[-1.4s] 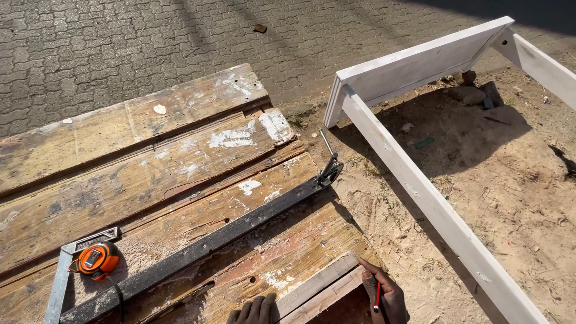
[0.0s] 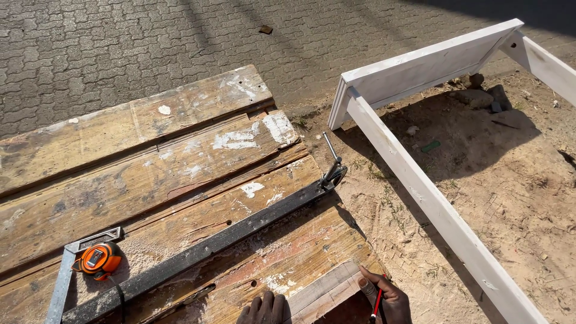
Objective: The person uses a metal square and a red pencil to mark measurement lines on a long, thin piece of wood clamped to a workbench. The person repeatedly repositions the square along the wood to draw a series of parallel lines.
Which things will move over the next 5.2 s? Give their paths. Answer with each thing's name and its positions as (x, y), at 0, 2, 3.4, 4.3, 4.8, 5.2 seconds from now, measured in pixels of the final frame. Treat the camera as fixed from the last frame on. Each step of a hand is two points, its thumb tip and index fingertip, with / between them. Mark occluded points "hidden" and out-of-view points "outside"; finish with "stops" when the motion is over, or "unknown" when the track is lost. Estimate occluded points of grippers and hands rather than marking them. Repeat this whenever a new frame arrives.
metal try square with black handle: (68, 261) outside (328, 276) (327, 276) (309, 281) (307, 283)
red pencil: (377, 303) (394, 318) (408, 320) (401, 316) outside outside
left hand: (288, 300)/(280, 305) outside outside/(351, 303) outside/(351, 303) outside/(332, 313) outside/(329, 315)
right hand: (362, 279)/(363, 267) (365, 283)/(347, 280) (379, 285)/(365, 296) (377, 309)/(375, 316) (377, 308)/(370, 300) (355, 312)/(352, 302)

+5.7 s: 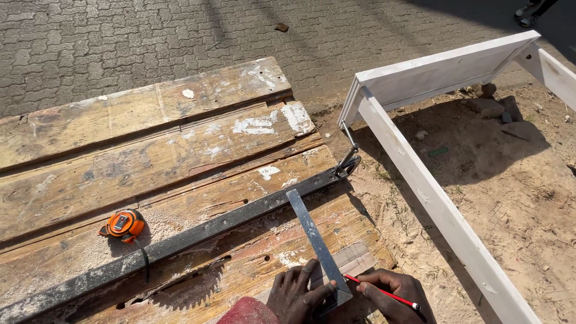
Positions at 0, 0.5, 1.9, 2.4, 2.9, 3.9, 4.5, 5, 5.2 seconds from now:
metal try square with black handle: (320, 249) (307, 255) (288, 261) (270, 268) (264, 272) (278, 267) (244, 287) (230, 297) (230, 296)
red pencil: (382, 292) (352, 312) hidden hidden (352, 309) (341, 314) (293, 322) (301, 323) outside
left hand: (331, 317)/(338, 282) (312, 312)/(322, 291) (300, 317)/(305, 301) outside/(281, 309) outside/(277, 313) outside/(275, 318) outside outside outside
right hand: (360, 287)/(354, 287) (333, 296)/(330, 303) unknown

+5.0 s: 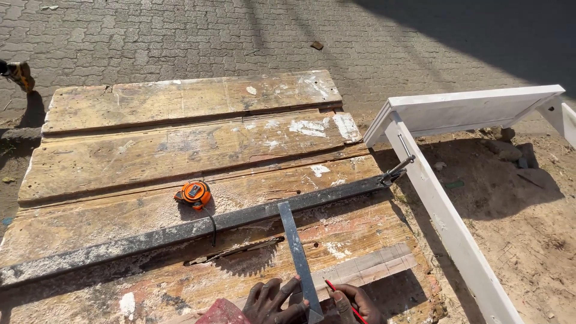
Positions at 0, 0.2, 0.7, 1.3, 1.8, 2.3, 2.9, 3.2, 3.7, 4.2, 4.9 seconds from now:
metal try square with black handle: (301, 263) (300, 262) (300, 263) (291, 269) (279, 272) (275, 278) (271, 280) (273, 282) (272, 276) (248, 286) (235, 293)
red pencil: (347, 302) (332, 299) (339, 296) (332, 315) (317, 313) (333, 316) (312, 321) outside outside outside outside
left hand: (303, 318)/(308, 301) (303, 314)/(308, 300) outside/(307, 302) outside/(294, 311) outside/(278, 315) outside/(278, 319) outside/(275, 320) outside/(275, 322) outside/(276, 317) outside/(251, 320) outside
right hand: (337, 291)/(335, 288) (318, 287)/(317, 279) (317, 286)/(316, 279) (311, 305)/(310, 314) (298, 302)/(298, 313) (324, 294)/(320, 297) (295, 310)/(295, 302) (303, 321)/(297, 319) unknown

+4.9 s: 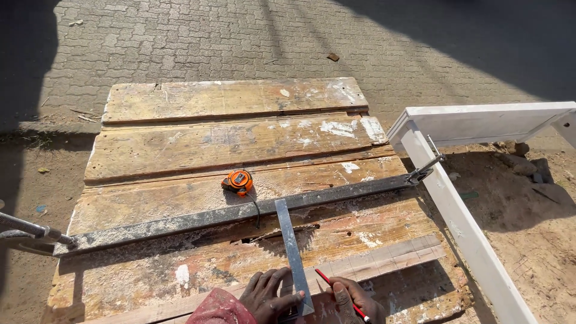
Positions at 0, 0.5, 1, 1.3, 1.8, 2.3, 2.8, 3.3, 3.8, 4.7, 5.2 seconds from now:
metal try square with black handle: (294, 258) (295, 260) (295, 259) (287, 262) (275, 263) (274, 263) (274, 264) (273, 263) (268, 267) (227, 274) (240, 267)
red pencil: (342, 294) (342, 308) (358, 322) (321, 304) (304, 309) (346, 300) (307, 304) (304, 304) (303, 307) outside (283, 310)
left hand: (300, 322)/(306, 293) (299, 323)/(305, 295) (298, 322)/(305, 296) (287, 313)/(295, 296) (279, 321)/(278, 304) (281, 322)/(278, 304) outside/(277, 305) (279, 320)/(277, 305) (266, 323)/(262, 301) outside/(235, 312) outside/(246, 309)
right hand: (339, 281)/(329, 281) (329, 297)/(325, 297) (329, 300)/(322, 317) (302, 293)/(296, 300) (284, 299)/(302, 316) (337, 270)/(314, 288) (292, 294)/(289, 287) (285, 293)/(284, 288) (278, 302)/(273, 308) (299, 301)/outside (275, 307)/(274, 296)

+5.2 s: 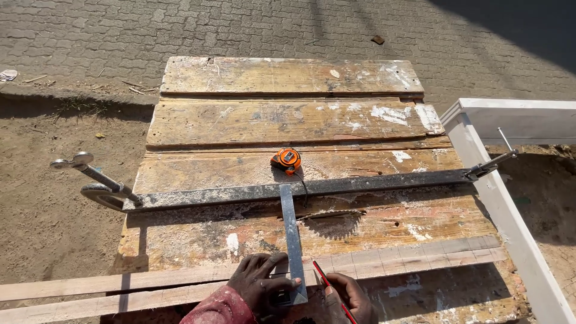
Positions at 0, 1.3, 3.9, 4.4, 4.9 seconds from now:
metal try square with black handle: (293, 245) (286, 253) (237, 253) (223, 260) (223, 260)
red pencil: (335, 293) (310, 320) (273, 297) (282, 319) (240, 312)
left hand: (286, 312)/(299, 286) (283, 314)/(294, 293) (219, 309)/(230, 293) (218, 319)/(217, 305) (216, 321)/(219, 305)
right hand: (328, 288)/(326, 278) (314, 312)/(305, 316) (253, 292)/(257, 299) (292, 286)/(266, 313) (228, 301)/(231, 291)

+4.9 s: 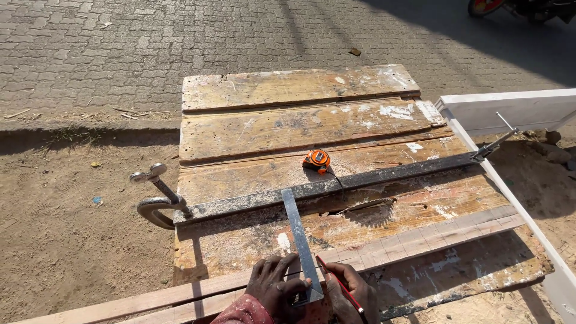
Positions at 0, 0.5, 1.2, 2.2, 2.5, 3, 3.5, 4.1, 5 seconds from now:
metal try square with black handle: (302, 247) (303, 248) (293, 253) (279, 255) (278, 253) (266, 255) (249, 260) (241, 263) (228, 264)
red pencil: (340, 284) (340, 282) (326, 288) (313, 291) (323, 321) (306, 304) (286, 296) (275, 297) (267, 322)
left hand: (307, 303)/(310, 286) (309, 304)/(310, 288) (296, 310)/(295, 291) outside/(281, 297) outside/(280, 294) (256, 320)/(250, 272) outside/(243, 276) outside/(242, 304) (229, 320)/(233, 309)
right hand: (328, 276)/(325, 269) (329, 272)/(320, 266) (305, 283)/(299, 292) (298, 281)/(298, 277) (308, 315)/(306, 316) (280, 292)/(285, 294) (260, 302)/(262, 306) (254, 302)/(251, 306) (253, 307)/(253, 297)

